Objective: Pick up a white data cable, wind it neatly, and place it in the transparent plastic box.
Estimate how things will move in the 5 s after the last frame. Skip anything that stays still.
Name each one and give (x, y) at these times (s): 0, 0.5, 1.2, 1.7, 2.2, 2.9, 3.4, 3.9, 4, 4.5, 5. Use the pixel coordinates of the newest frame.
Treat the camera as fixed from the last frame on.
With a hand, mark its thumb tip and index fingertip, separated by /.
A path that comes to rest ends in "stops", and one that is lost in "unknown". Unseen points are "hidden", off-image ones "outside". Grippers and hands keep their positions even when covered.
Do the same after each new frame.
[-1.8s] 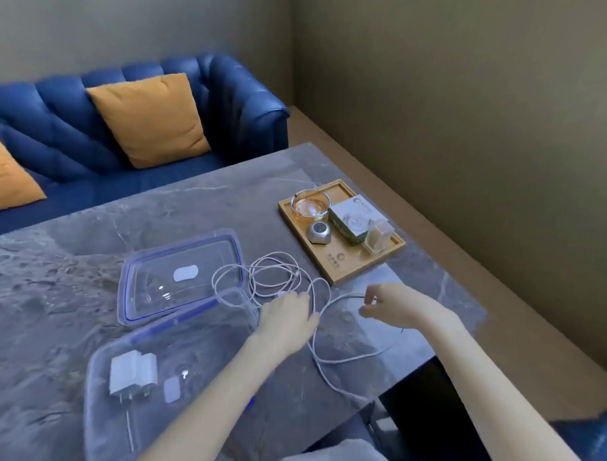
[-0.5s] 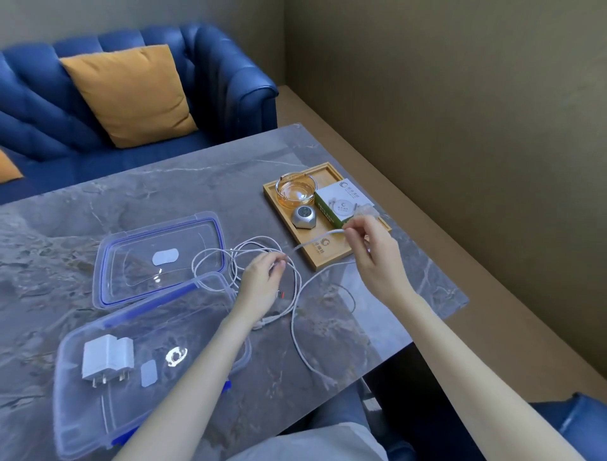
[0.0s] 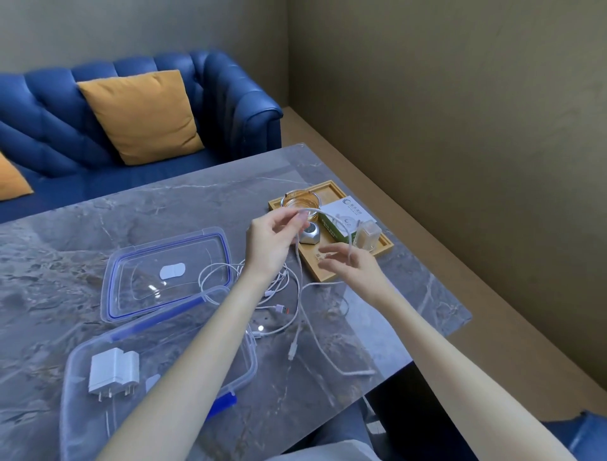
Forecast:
white data cable: (347, 238) (345, 219) (272, 247) (180, 210) (144, 294) (163, 271) (156, 272) (160, 300) (154, 308) (143, 288) (133, 273)
left hand: (303, 212)/(310, 209) (299, 260)/(309, 263) (149, 264)/(156, 272) (125, 260)/(130, 270) (98, 225)/(110, 224) (163, 266)/(180, 286) unknown
right hand: (321, 262)/(317, 253) (294, 238)/(289, 246) (290, 296)/(287, 292) (176, 222)/(169, 184) (156, 315)/(129, 315) (159, 265)/(164, 262) (163, 269)/(159, 251) (162, 323)/(142, 318) (174, 329)/(141, 321) (145, 272)/(163, 268) (173, 294)/(185, 290)

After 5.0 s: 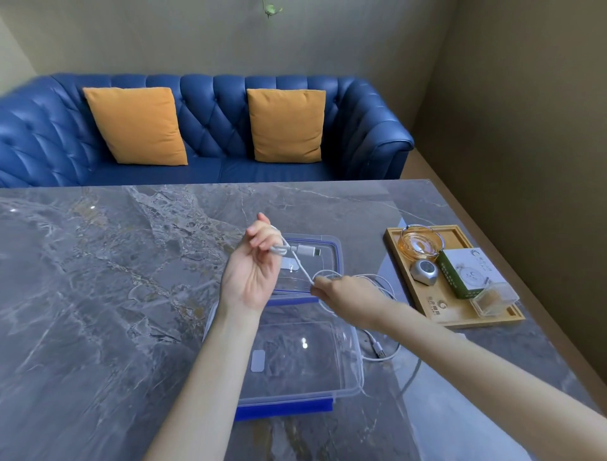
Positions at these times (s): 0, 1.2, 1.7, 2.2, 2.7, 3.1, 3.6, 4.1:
white data cable: (296, 259) (309, 269) (302, 265) (281, 274) (306, 287) (320, 290) (327, 290) (277, 282)
left hand: (276, 232)/(282, 223) (303, 253)/(292, 280) (292, 248)/(294, 266) (266, 231)/(284, 230) (305, 275)/(323, 305) (325, 276)/(342, 302) (326, 272)/(345, 303) (261, 246)/(282, 251)
right hand: (314, 288)/(321, 288) (315, 261)/(309, 272) (323, 252)/(315, 244) (298, 306)/(290, 316) (323, 271)/(321, 268) (331, 265)/(329, 263) (337, 252)/(336, 247) (300, 319)/(292, 324)

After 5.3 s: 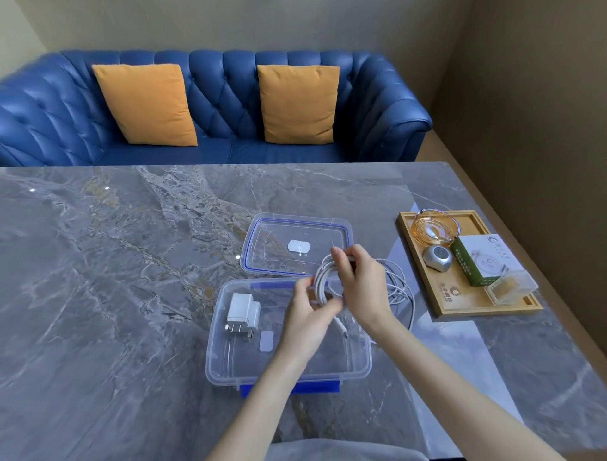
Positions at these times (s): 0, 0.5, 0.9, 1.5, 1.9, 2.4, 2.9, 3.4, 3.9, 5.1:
white data cable: (325, 278) (327, 277) (317, 283) (323, 304) (321, 305) (310, 297) (314, 298) (318, 298) (312, 310) (287, 324)
left hand: (348, 295)/(331, 279) (322, 286)/(330, 298) (300, 273)/(300, 294) (312, 295)/(313, 311) (316, 300)/(310, 310) (304, 284)/(303, 300) (304, 292)/(305, 311) (308, 290)/(308, 305) (300, 295)/(299, 315) (272, 312)/(268, 310)
right hand: (334, 248)/(342, 266) (340, 240)/(340, 262) (324, 258)/(324, 274) (321, 295)/(322, 290) (327, 295)/(328, 295) (318, 295)/(319, 291) (321, 294)/(325, 303) (327, 289)/(336, 272) (317, 294)/(320, 315) (298, 308)/(298, 308)

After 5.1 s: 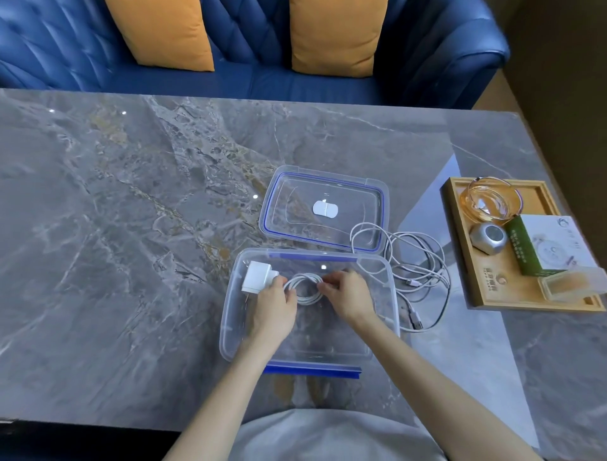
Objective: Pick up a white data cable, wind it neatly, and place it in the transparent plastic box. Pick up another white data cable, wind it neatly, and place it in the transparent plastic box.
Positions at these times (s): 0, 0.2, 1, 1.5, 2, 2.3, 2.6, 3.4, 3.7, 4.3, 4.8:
white data cable: (417, 260) (417, 260) (417, 260) (417, 260) (417, 260) (428, 263) (438, 262) (459, 209) (480, 197) (485, 155) (423, 206)
left hand: (292, 286)/(287, 281) (295, 298)/(286, 276) (305, 290)/(297, 280) (393, 253)/(387, 247) (431, 279)/(423, 267) (441, 275)/(429, 280) (451, 231)/(462, 250) (422, 193)/(435, 212) (388, 210)/(405, 226) (372, 218)/(381, 249) (391, 221)/(413, 244)
right hand: (320, 282)/(320, 280) (319, 277)/(319, 284) (331, 282)/(324, 283) (440, 301)/(436, 284) (451, 301)/(448, 277) (449, 289)/(442, 284) (455, 265)/(446, 264) (462, 227)/(450, 218) (499, 202)/(493, 211) (513, 172)/(500, 191) (426, 221)/(440, 188)

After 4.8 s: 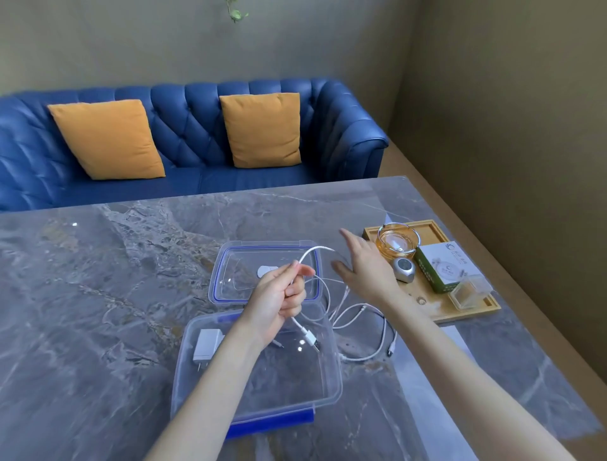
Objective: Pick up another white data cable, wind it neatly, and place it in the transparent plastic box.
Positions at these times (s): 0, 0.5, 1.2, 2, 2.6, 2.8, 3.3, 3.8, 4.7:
white data cable: (328, 250) (323, 266) (303, 289) (302, 261) (282, 286) (296, 291) (273, 266) (285, 294) (268, 295)
left hand: (298, 263)/(314, 276) (293, 276)/(300, 295) (286, 242)/(294, 245) (290, 268)/(305, 282) (275, 267)/(286, 276) (289, 286)/(303, 304) (244, 233)/(253, 236) (279, 285)/(289, 306) (245, 256)/(260, 257)
right hand: (333, 260)/(338, 235) (310, 244)/(300, 257) (277, 302)/(284, 326) (309, 252)/(301, 252) (285, 312)/(290, 321) (303, 278)/(303, 280) (286, 294)/(271, 305) (287, 282)/(297, 291) (276, 330)/(272, 340)

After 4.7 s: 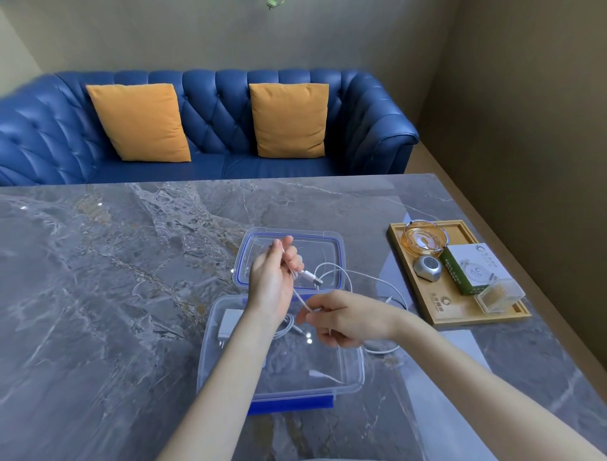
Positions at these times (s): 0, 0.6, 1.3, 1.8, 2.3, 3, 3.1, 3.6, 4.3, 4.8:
white data cable: (296, 280) (317, 278) (294, 286) (309, 294) (311, 304) (326, 278) (325, 279) (324, 292) (320, 283) (325, 280)
left hand: (278, 239)/(294, 241) (310, 252)/(321, 279) (279, 251)/(299, 258) (301, 264)/(320, 302) (305, 267)/(298, 296) (314, 285)/(324, 302) (311, 284)/(327, 296) (311, 291)/(313, 310) (310, 284)/(316, 303) (316, 281)/(322, 297)
right hand: (307, 314)/(300, 323) (323, 250)/(326, 264) (313, 320)/(306, 322) (313, 279)/(330, 283) (318, 281)/(327, 303) (337, 261)/(338, 289) (336, 262)/(337, 290) (342, 264)/(336, 275) (327, 277)/(324, 283) (335, 269)/(331, 258)

